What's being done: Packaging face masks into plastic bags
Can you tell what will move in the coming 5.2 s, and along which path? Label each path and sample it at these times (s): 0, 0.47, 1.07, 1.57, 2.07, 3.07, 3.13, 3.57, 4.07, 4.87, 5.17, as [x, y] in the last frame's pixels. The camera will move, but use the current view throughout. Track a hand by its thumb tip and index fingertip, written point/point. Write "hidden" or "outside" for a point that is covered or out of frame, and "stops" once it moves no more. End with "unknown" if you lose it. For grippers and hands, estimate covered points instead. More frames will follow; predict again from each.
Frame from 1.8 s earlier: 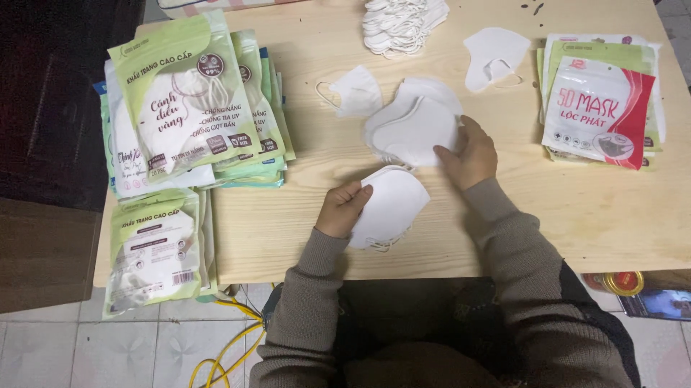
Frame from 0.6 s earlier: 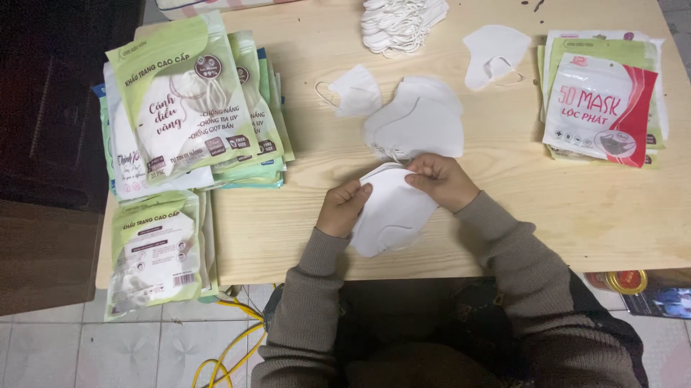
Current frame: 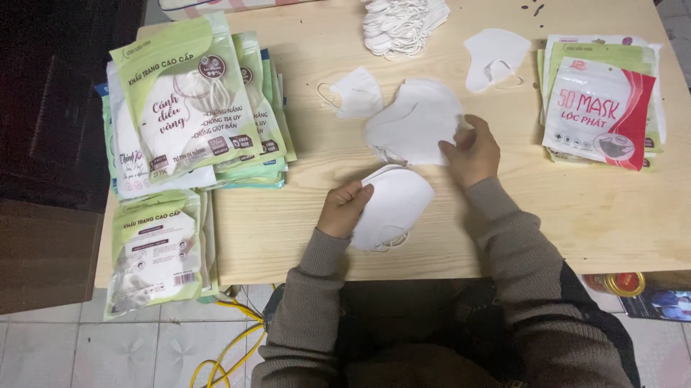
white folded face mask: [416, 131] [410, 133] [422, 128] [399, 203] [392, 205] [399, 206] [400, 206] [398, 202] hidden hidden hidden
white folded face mask: hidden hidden hidden [416, 115] [416, 115] [415, 113] [415, 113] [429, 113] [400, 199] [402, 206] [402, 205]
left hand: [366, 190]/[372, 189] [364, 190]/[371, 190] [366, 190]/[371, 192] [364, 184]/[372, 183] [362, 184]/[371, 184] [381, 185]/[386, 181] [380, 185]/[384, 182] [374, 185]/[379, 186] [377, 180]/[383, 178] [385, 183]/[389, 179] [385, 183]/[389, 180]
right hand: [444, 144]/[465, 120] [448, 138]/[450, 133] [457, 126]/[469, 109] [419, 174]/[417, 158] [409, 182]/[406, 171] [440, 118]/[462, 102] [441, 119]/[464, 103] [471, 114]/[474, 114] [430, 186]/[434, 189] [443, 113]/[468, 87] [460, 99]/[465, 89]

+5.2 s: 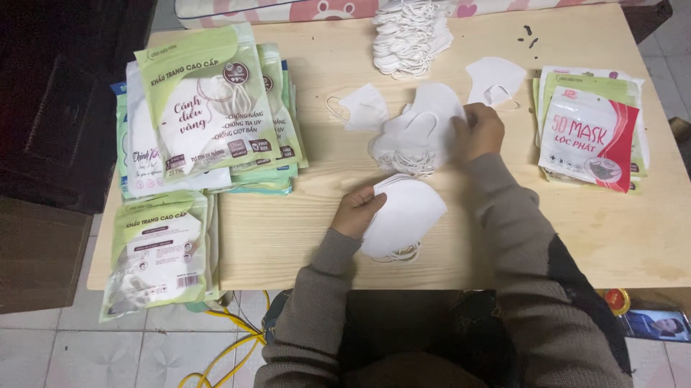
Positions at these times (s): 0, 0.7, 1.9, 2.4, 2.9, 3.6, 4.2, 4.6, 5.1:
white folded face mask: [421, 123] [407, 213] [406, 214] [407, 218] [402, 218] [408, 220] [394, 215] [401, 219] hidden
white folded face mask: [494, 82] [494, 82] [494, 82] [496, 79] [484, 194] [496, 166] [499, 163] [505, 165] [459, 208]
left hand: [387, 195]/[391, 192] [380, 191]/[384, 192] [390, 192]/[392, 190] [390, 193]/[393, 192] [385, 195]/[388, 192] [389, 197]/[392, 193] [373, 192]/[378, 185] [384, 197]/[386, 190] [393, 196]/[393, 188]
right hand: [459, 119]/[464, 111] [438, 201]/[439, 196] [481, 123]/[477, 111] [478, 114]/[482, 94] [485, 195]/[479, 190] [510, 178]/[534, 160] [501, 166]/[522, 152] [511, 161]/[513, 155] [444, 194]/[437, 174]

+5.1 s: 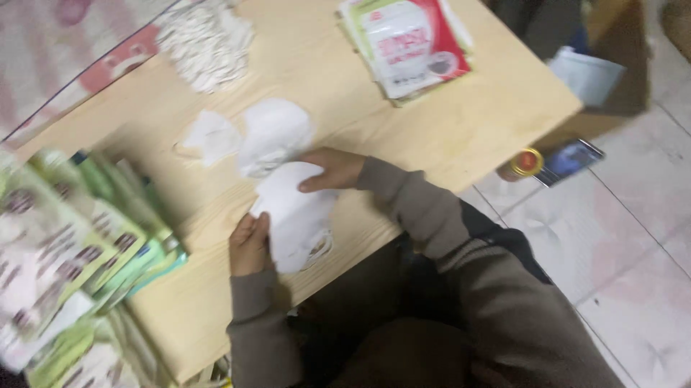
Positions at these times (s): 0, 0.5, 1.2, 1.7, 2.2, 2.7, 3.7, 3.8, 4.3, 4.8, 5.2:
stack of white face masks: [296, 224] [296, 225] [275, 230] [266, 220] [270, 223] [281, 232] [294, 225] [296, 224] [284, 218] [274, 207] [273, 229]
white folded face mask: [295, 205] [294, 221] hidden hidden hidden hidden hidden hidden hidden hidden hidden
left hand: [265, 213]/[264, 204] [269, 212]/[269, 203] [245, 217]/[235, 209] [228, 213]/[251, 189] [222, 223]/[272, 196] [213, 217]/[251, 202] [289, 230]/[289, 219] [289, 230]/[289, 217] [276, 228]/[261, 217] [247, 218]/[217, 208] [229, 222]/[225, 201]
right hand: [295, 189]/[286, 171] [290, 206]/[289, 198] [282, 216]/[257, 208] [287, 227]/[282, 200] [278, 184]/[290, 197] [282, 221]/[274, 204] [298, 225]/[277, 196] [304, 225]/[287, 203] [297, 211]/[288, 194] [289, 200]/[283, 182] [273, 240]/[273, 224]

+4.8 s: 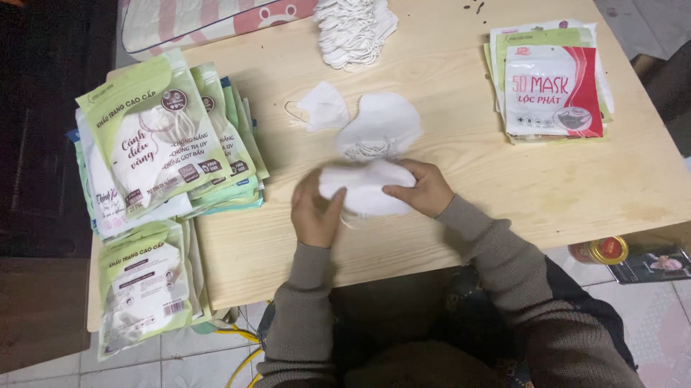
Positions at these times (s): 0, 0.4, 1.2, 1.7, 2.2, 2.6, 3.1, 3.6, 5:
stack of white face masks: [367, 189] [359, 208] [354, 220] stops
left hand: [341, 188]/[320, 169] [327, 186]/[325, 166] [321, 181]/[354, 193] [321, 179]/[359, 190] [323, 182]/[361, 191] [324, 180]/[361, 180] [326, 182]/[360, 180] [327, 183]/[360, 182] [329, 183]/[357, 177]
right hand: [383, 188]/[384, 170] [356, 217]/[361, 204] [373, 218]/[361, 198] [371, 213]/[359, 187] [371, 223]/[363, 203] [374, 207]/[359, 192] [371, 216]/[359, 185] [371, 219]/[362, 198] [370, 224]/[360, 203]

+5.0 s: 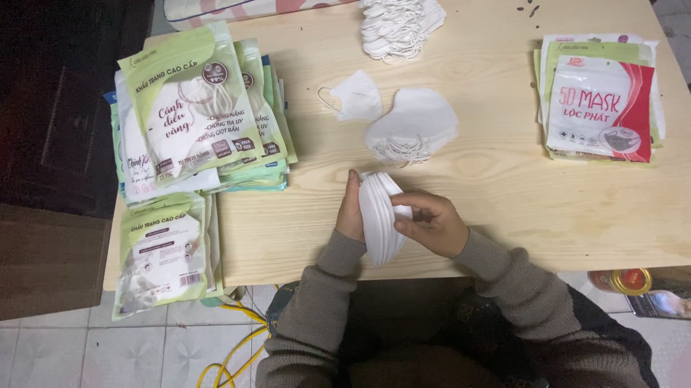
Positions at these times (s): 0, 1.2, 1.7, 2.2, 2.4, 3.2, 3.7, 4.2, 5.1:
stack of white face masks: [382, 217] [384, 217] [384, 217] [384, 216] [388, 213] [382, 185] [391, 199] [377, 186] [378, 185]
left hand: [357, 177]/[385, 174] [356, 171]/[384, 171] [356, 174]/[382, 173] [355, 174]/[377, 176] [365, 171]/[376, 173] [401, 217]/[379, 191] [384, 222]/[382, 207] [395, 210]/[382, 201] [395, 207]/[390, 198]
right hand: [396, 224]/[388, 201] [400, 217]/[391, 201] [399, 209]/[387, 194] [394, 220]/[387, 198] [391, 224]/[401, 171] [414, 205]/[416, 177] [435, 201]/[429, 180] [581, 152]/[593, 140] [615, 151]/[609, 146]

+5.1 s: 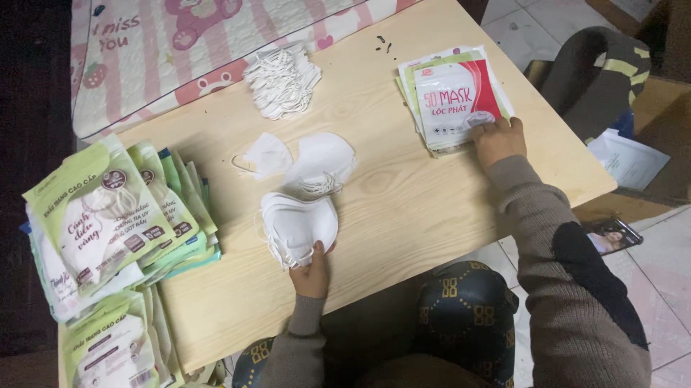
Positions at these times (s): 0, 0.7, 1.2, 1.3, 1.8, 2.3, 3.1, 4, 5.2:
stack of white face masks: [299, 226] [297, 228] [248, 285] [233, 301] [333, 265] [447, 221] [374, 301] [360, 307] [369, 263]
red and white 5D Mask bag: [457, 103] [449, 100] [356, 230] [330, 244] [297, 260] [319, 253] [308, 253] [317, 252] [316, 255]
left hand: [320, 241]/[315, 234] [316, 242]/[313, 236] [284, 290]/[279, 286] [270, 302]/[257, 296] [364, 298]/[367, 285] [381, 249]/[349, 222] [335, 261]/[337, 244] [300, 268]/[299, 248] [339, 257]/[340, 242]
right hand: [483, 137]/[480, 133] [475, 135]/[473, 126] [319, 260]/[309, 246] [291, 278]/[279, 257] [354, 269]/[349, 254] [463, 218]/[457, 200] [374, 288]/[337, 259] [366, 294]/[327, 280] [378, 253]/[366, 229]

